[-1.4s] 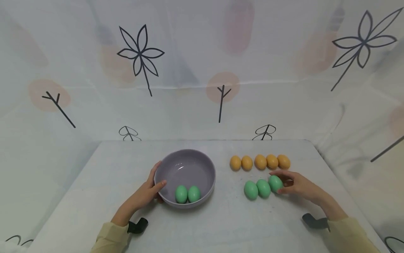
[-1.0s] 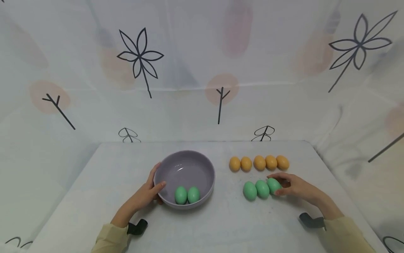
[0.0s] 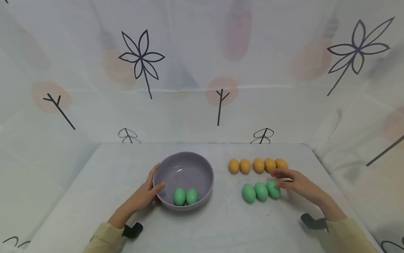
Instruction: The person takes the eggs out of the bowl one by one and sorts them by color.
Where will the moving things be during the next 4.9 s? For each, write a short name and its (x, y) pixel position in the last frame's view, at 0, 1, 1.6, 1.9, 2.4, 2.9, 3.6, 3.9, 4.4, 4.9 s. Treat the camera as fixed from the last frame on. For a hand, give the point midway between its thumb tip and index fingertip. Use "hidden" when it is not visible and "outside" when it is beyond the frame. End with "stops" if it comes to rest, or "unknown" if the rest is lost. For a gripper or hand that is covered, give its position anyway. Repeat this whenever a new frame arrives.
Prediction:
green egg: (179, 196) (179, 196) (179, 196) (179, 196) (179, 196) (180, 198) (180, 187) (181, 181) (196, 168) (223, 160)
right hand: (279, 178) (231, 168) (196, 167) (184, 170) (179, 187) (180, 197) (181, 189) (183, 182) (197, 168) (226, 161)

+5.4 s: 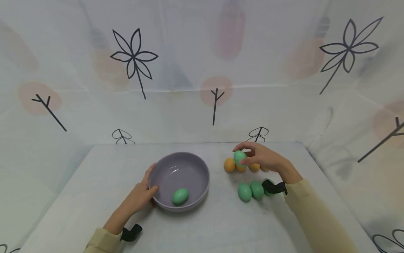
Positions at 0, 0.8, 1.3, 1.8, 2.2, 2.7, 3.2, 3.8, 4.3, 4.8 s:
green egg: (241, 159) (268, 162) (282, 171) (286, 177) (284, 183) (281, 185) stops
right hand: (243, 159) (270, 161) (284, 169) (289, 176) (287, 181) (284, 183) (285, 182) (288, 177) (283, 168) (256, 165)

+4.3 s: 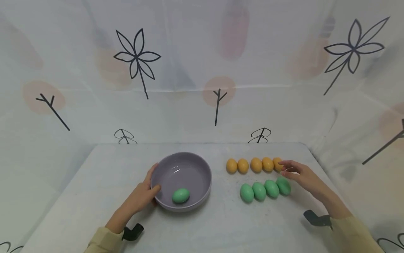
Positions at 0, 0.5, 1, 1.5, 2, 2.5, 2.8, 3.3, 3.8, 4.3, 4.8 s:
green egg: (181, 195) (181, 195) (181, 195) (181, 195) (181, 195) (178, 200) (179, 200) (180, 189) (220, 169) (264, 163) (293, 172)
right hand: (286, 169) (259, 166) (220, 169) (186, 181) (181, 189) (182, 202) (182, 201) (185, 190) (226, 170) (271, 163) (299, 171)

